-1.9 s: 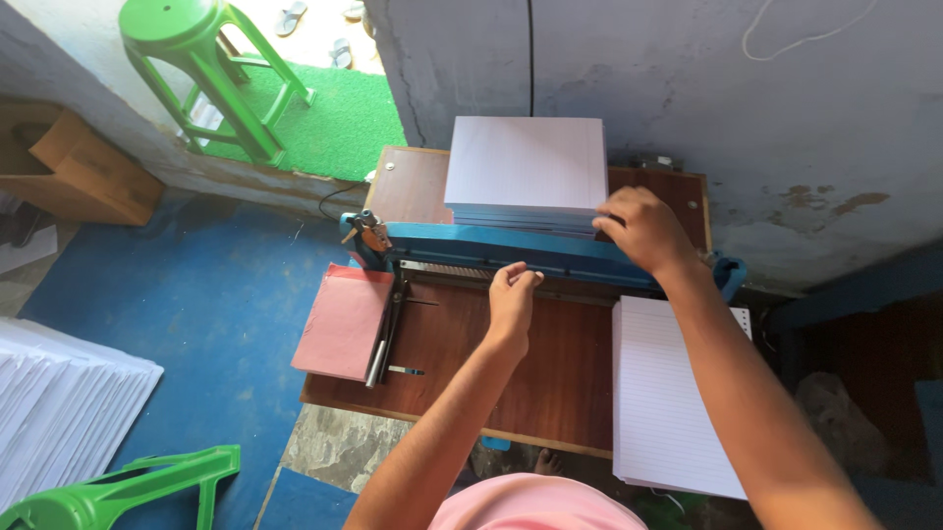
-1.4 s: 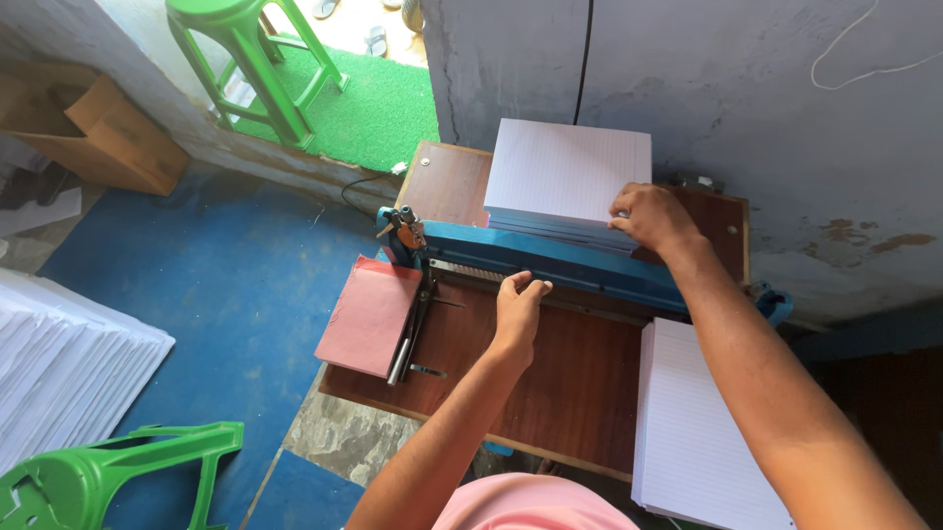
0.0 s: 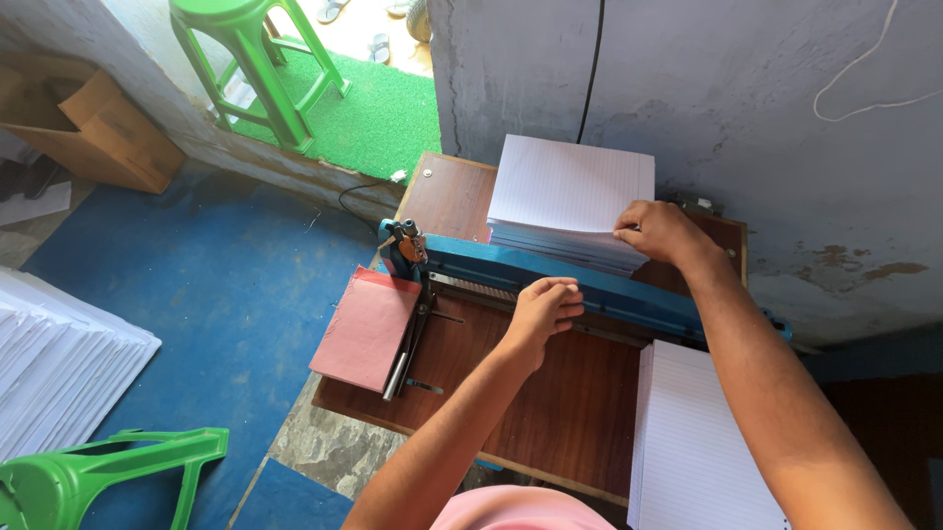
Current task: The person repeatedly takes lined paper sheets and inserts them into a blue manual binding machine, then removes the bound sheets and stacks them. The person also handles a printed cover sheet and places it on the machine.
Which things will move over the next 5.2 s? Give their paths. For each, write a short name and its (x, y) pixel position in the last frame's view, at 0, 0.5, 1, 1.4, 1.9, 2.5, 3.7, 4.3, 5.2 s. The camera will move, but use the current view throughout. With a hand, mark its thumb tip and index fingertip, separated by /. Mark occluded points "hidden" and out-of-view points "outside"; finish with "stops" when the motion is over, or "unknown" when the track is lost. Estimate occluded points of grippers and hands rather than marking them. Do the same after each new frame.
thin batch of lined paper sheets: (573, 185) (575, 182) (573, 186) (574, 189) (540, 278) (506, 372) (502, 346) stops
left hand: (572, 286)/(577, 284) (554, 203)/(553, 212) (535, 215)/(535, 214) (528, 213)/(532, 216) (477, 313)/(487, 313) (455, 399)/(466, 407) (456, 360)/(464, 365) (450, 375)/(462, 372) (456, 371)/(462, 371)
right hand: (616, 234)/(619, 231) (618, 231)/(618, 224) (612, 248)/(620, 231) (676, 214)/(648, 235) (609, 342)/(604, 338) (571, 419)/(566, 415) (569, 385)/(570, 375) (560, 374)/(567, 371) (559, 380)/(572, 370)

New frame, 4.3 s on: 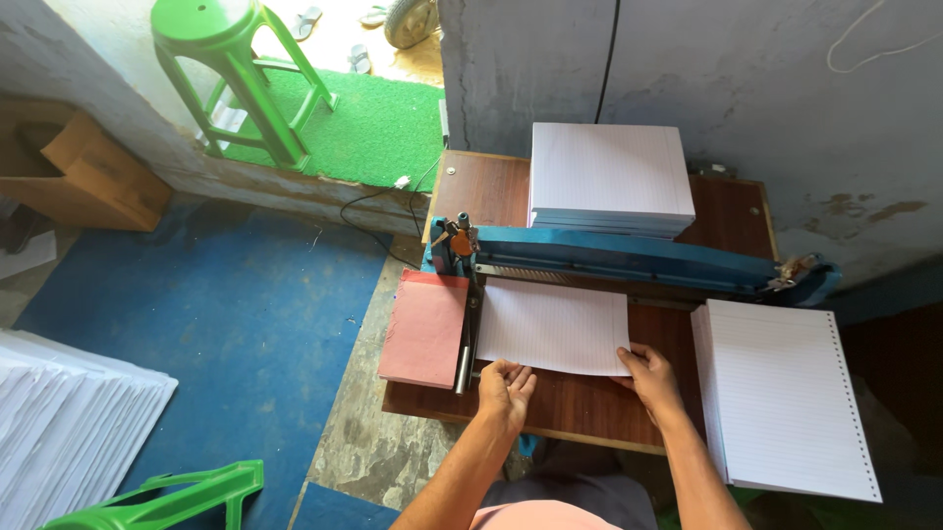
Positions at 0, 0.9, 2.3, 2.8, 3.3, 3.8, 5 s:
thin batch of lined paper sheets: (554, 327) (553, 327) (557, 324) (603, 318) (640, 292) (732, 365) (761, 397)
left hand: (511, 363)/(517, 360) (515, 359)/(516, 359) (553, 364)/(565, 338) (576, 339)/(593, 314) (617, 302)/(622, 297) (689, 337)/(684, 336) (719, 369)/(713, 368)
right hand: (618, 346)/(621, 343) (618, 353)/(625, 342) (634, 354)/(631, 349) (628, 343)/(631, 315) (697, 331)/(680, 315) (811, 409)/(795, 400) (835, 427)/(844, 412)

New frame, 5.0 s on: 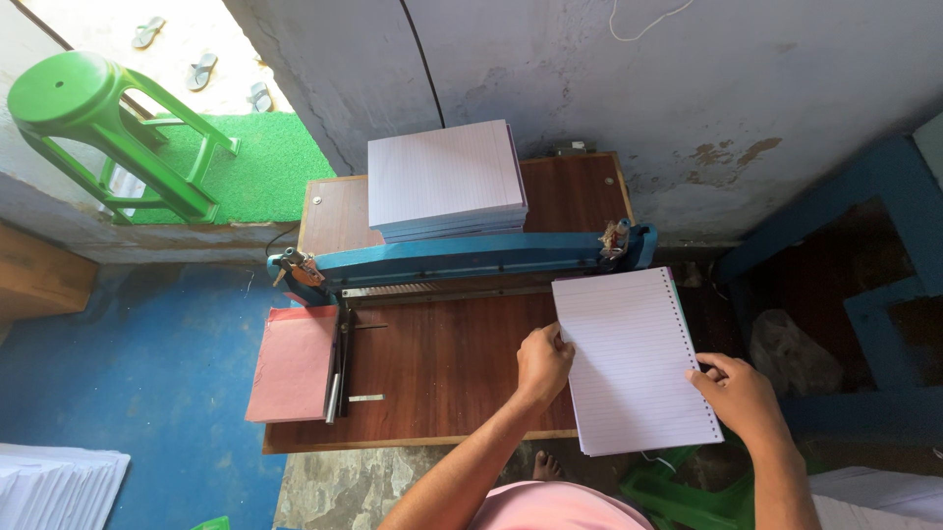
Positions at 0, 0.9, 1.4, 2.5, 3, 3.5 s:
left hand: (568, 347)/(566, 346) (594, 337)/(564, 333) (517, 309)/(516, 305) (451, 274)/(456, 269) (447, 251)/(458, 246) (413, 182)/(424, 191)
right hand: (689, 377)/(702, 360) (690, 342)/(678, 343) (640, 264)/(652, 251) (487, 209)/(488, 202) (487, 194)/(488, 193) (487, 193)/(486, 190)

